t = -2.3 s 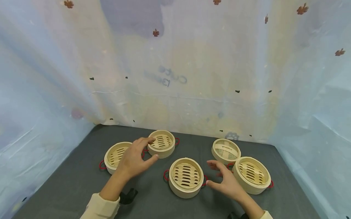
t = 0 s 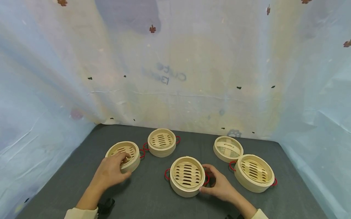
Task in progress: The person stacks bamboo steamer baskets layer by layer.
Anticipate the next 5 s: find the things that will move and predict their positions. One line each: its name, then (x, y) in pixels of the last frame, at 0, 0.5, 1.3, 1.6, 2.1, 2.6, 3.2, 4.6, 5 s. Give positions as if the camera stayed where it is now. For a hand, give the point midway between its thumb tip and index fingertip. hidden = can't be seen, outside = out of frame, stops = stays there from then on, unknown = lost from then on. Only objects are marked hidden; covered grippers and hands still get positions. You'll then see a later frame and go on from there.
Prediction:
bamboo steamer basket with red handles: (122, 158) (122, 158) (122, 158) (122, 158) (122, 158) (123, 158) (123, 157) (127, 154) (132, 154)
left hand: (127, 165) (127, 165) (126, 164) (127, 164) (127, 165) (126, 165) (126, 164) (130, 162) (134, 163)

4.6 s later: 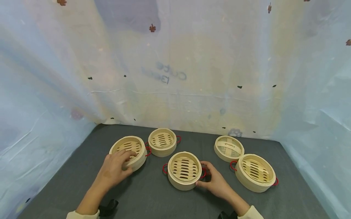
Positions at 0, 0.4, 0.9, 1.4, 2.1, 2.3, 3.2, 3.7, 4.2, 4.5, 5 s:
bamboo steamer basket with red handles: (128, 154) (132, 154) (140, 153) (152, 150) (165, 152) (169, 154) (180, 160) (183, 161) stops
bamboo steamer basket with red handles: (184, 171) (184, 171) (185, 185) stops
left hand: (130, 162) (134, 163) (142, 162) (154, 161) (166, 163) (170, 165) (181, 173) (184, 173) (187, 176) stops

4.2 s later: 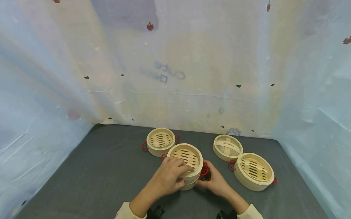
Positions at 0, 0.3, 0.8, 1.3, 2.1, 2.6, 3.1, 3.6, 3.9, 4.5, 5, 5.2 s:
left hand: (186, 176) (185, 177) (186, 177) (186, 177) (186, 176) (186, 176) (186, 177) (183, 172) (179, 167) (171, 157) (166, 152) (165, 151)
right hand: (194, 172) (194, 173) (194, 173) (194, 172) (193, 173) (193, 173) (195, 169) (195, 163) stops

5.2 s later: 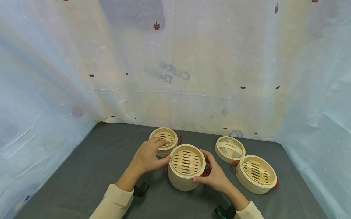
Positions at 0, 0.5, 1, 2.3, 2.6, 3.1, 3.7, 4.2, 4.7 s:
left hand: (168, 151) (166, 148) (165, 146) (165, 149) (166, 148) (165, 148) (163, 147) (162, 144) (163, 140)

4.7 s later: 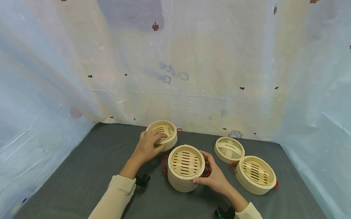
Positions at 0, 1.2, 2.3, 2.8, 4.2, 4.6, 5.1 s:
bamboo steamer basket with red handles: (162, 136) (178, 141) (188, 153) (189, 155) stops
left hand: (162, 141) (178, 152) (186, 168) (187, 171) (181, 159) (176, 156) (175, 156)
right hand: (194, 165) (195, 165) (194, 167) (194, 166) (198, 165) (207, 165) (220, 163)

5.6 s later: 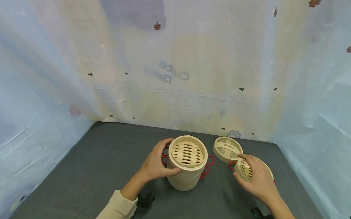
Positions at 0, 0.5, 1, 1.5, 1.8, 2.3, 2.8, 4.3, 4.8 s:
right hand: (234, 165) (240, 170) (244, 176) (244, 180) (244, 181) (246, 182) (246, 181) stops

